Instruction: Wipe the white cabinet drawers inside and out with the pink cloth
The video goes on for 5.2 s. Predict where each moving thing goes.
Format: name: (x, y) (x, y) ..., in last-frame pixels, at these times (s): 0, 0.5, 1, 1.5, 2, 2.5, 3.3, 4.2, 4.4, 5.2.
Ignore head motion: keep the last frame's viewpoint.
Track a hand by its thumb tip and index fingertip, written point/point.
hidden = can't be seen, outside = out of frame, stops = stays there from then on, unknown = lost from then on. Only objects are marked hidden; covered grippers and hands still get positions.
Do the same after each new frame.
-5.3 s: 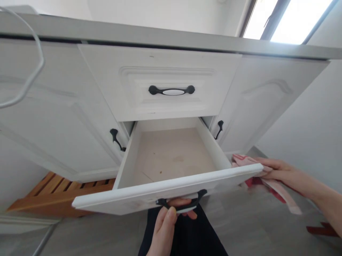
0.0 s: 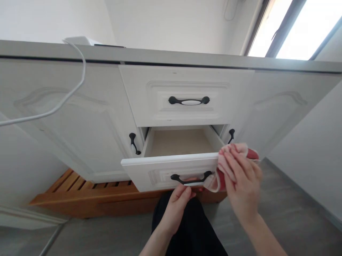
pink and red cloth: (231, 162) (226, 172) (226, 189) (188, 148) (154, 156) (166, 170) (198, 152) (162, 137) (170, 143) (199, 157)
white drawer with black handle: (184, 165) (186, 157) (187, 157) (192, 150) (186, 152) (186, 152) (183, 139) stops
left hand: (189, 187)/(193, 179) (186, 173)/(190, 167) (187, 171)/(190, 166) (192, 175)/(193, 166) (196, 180)/(192, 167) (192, 200)/(191, 202) (188, 161)/(184, 146) (176, 225)/(182, 213) stops
right hand: (224, 170)/(224, 154) (229, 168)/(237, 158) (232, 181)/(240, 172) (165, 157)/(173, 136) (134, 172)/(127, 162) (155, 182)/(146, 177) (188, 162)/(180, 154) (156, 146)/(148, 141) (168, 144)/(163, 142) (204, 157)/(200, 148)

